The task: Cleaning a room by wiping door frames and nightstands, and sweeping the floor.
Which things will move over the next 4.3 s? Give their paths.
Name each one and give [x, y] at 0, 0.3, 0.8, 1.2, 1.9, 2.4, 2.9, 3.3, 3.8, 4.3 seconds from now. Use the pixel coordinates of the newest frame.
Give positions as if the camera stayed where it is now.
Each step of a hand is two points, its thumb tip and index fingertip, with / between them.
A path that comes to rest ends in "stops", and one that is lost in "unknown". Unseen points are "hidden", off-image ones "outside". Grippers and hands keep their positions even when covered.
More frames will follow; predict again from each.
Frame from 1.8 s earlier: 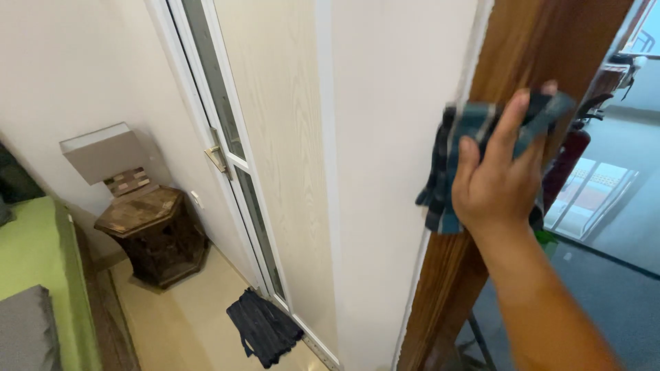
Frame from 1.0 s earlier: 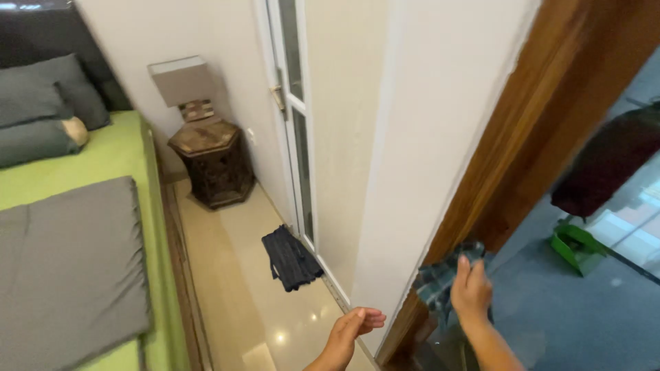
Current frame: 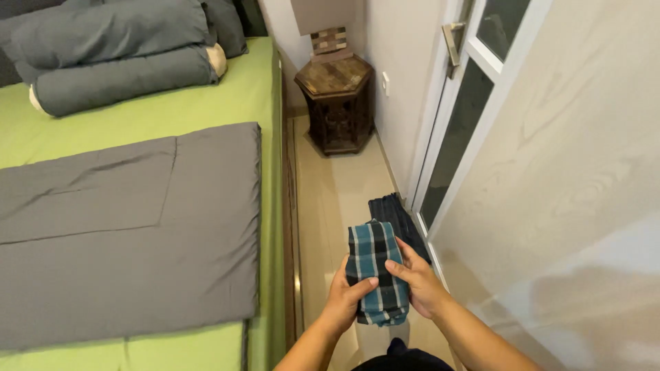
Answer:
blue plaid cloth: [377, 273] [373, 193] [348, 139] [349, 98] [338, 76] [357, 67] [358, 67] [344, 79] [346, 85] [337, 77]
left hand: [372, 280]/[369, 255] [362, 186]/[359, 178] [301, 138]/[302, 139] [300, 91]/[296, 88] [277, 70]/[269, 62] stops
right hand: [389, 261]/[387, 240] [381, 186]/[372, 180] [347, 133]/[345, 132] [348, 91]/[349, 92] [330, 85]/[334, 78] [343, 73]/[353, 66] [345, 72]/[357, 70] [337, 86]/[343, 79] [340, 92]/[344, 85] [330, 84]/[335, 80]

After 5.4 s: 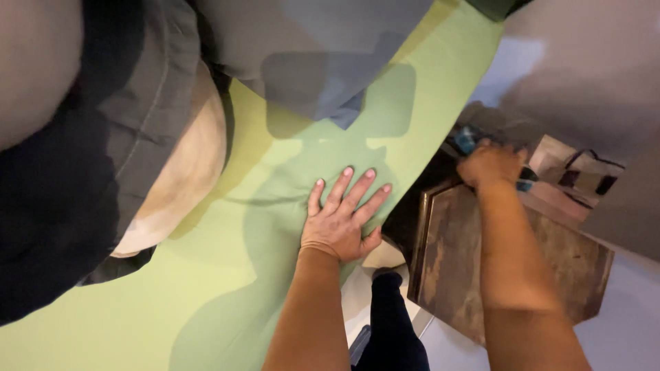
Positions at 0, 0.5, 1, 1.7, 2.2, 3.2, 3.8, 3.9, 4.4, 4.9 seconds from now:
blue plaid cloth: [487, 153] [426, 242] [427, 230] [423, 270] [434, 301] [613, 280] [607, 274] [605, 272] [592, 306] [534, 327]
left hand: [376, 234]/[388, 189] [375, 230]/[387, 187] [376, 227]/[387, 186] [375, 227]/[386, 185] [381, 222]/[388, 180] [386, 219]/[392, 179] [382, 218]/[390, 177] [382, 218]/[389, 177] [383, 216]/[389, 175] [391, 218]/[399, 176]
right hand: [466, 161]/[484, 148] [405, 262]/[413, 241] [406, 260]/[410, 240] [401, 293]/[406, 271] [412, 322]/[429, 293] [568, 266]/[602, 262] [593, 256]/[623, 250] [595, 260]/[622, 257] [558, 299]/[599, 312] [509, 319]/[544, 332]

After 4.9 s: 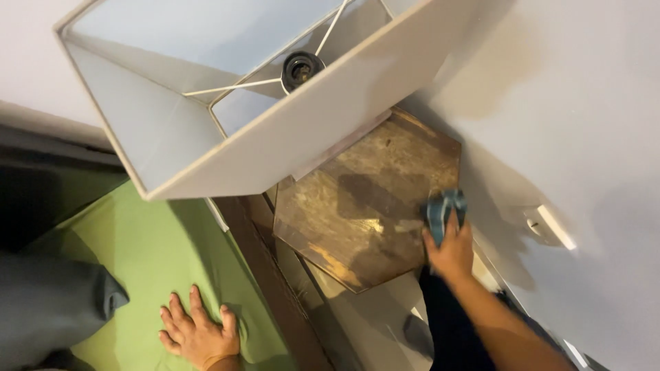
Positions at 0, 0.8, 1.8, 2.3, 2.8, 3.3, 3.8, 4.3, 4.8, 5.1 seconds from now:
blue plaid cloth: [444, 213] [400, 210] [352, 203] [298, 175] [484, 122] [353, 190] [296, 194] [222, 262] [203, 290] [144, 230]
left hand: [225, 306]/[192, 287] [228, 308]/[196, 290] [226, 315]/[193, 296] [227, 312]/[193, 294] [230, 314]/[197, 298] [229, 311]/[194, 295] [242, 299]/[191, 278] [219, 284]/[227, 234] [177, 319]/[195, 261] [150, 244]/[143, 205]
right hand: [425, 230]/[454, 206] [382, 234]/[395, 225] [356, 214]/[362, 203] [288, 190]/[308, 156] [412, 136]/[425, 130] [408, 209]/[403, 177] [334, 222]/[283, 206] [223, 245]/[207, 195] [167, 246]/[138, 229] [214, 155]/[210, 120]

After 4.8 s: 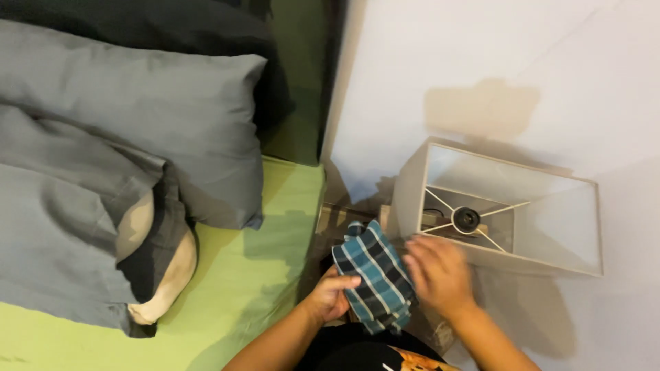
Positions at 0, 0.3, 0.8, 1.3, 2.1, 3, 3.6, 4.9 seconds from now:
blue plaid cloth: [374, 278] [366, 225] [387, 204] [391, 192] [367, 254] [569, 256] [582, 209] [427, 296]
left hand: [358, 282]/[370, 259] [374, 238]/[369, 211] [401, 227]/[395, 207] [396, 206]/[392, 189] [364, 252]/[360, 237] [483, 298]/[492, 255] [482, 299]/[498, 256] [368, 342]/[364, 317]
right hand: [411, 257]/[415, 243] [457, 241]/[467, 228] [460, 248]/[468, 253] [452, 243]/[463, 249] [466, 266]/[477, 257] [554, 279]/[579, 262] [576, 238]/[598, 221] [405, 304]/[421, 291]

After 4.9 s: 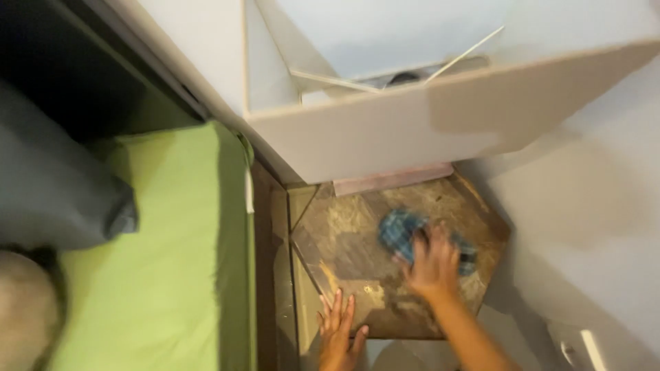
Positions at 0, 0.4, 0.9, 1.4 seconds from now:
blue plaid cloth: [423, 240] [401, 308] [379, 331] [360, 323]
left hand: [366, 328]/[350, 297] [364, 323]/[357, 322] outside/[323, 341] [336, 343]/[340, 326]
right hand: [396, 261]/[414, 236] [399, 329]/[383, 307] [373, 349]/[361, 336] [367, 329]/[360, 321]

